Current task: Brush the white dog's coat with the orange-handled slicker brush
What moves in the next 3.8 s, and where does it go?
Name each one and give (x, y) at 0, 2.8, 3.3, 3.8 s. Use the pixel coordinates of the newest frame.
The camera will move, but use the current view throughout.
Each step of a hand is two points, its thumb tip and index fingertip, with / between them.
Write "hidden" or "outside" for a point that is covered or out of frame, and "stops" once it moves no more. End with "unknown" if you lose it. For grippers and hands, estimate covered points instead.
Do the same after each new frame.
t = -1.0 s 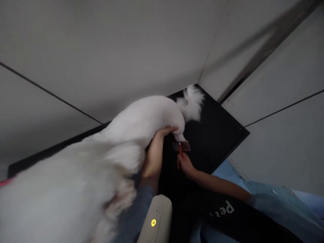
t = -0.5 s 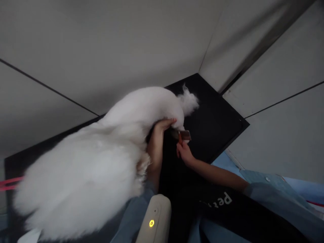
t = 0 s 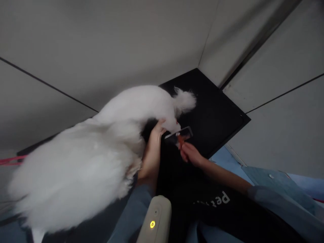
orange-handled slicker brush: (180, 136) (152, 156) (155, 179) (158, 152)
left hand: (163, 114)/(171, 117) (135, 155)/(141, 156) unknown
right hand: (179, 148)/(180, 153) (149, 154)/(153, 164) (151, 175)/(160, 180) (164, 166)/(168, 176)

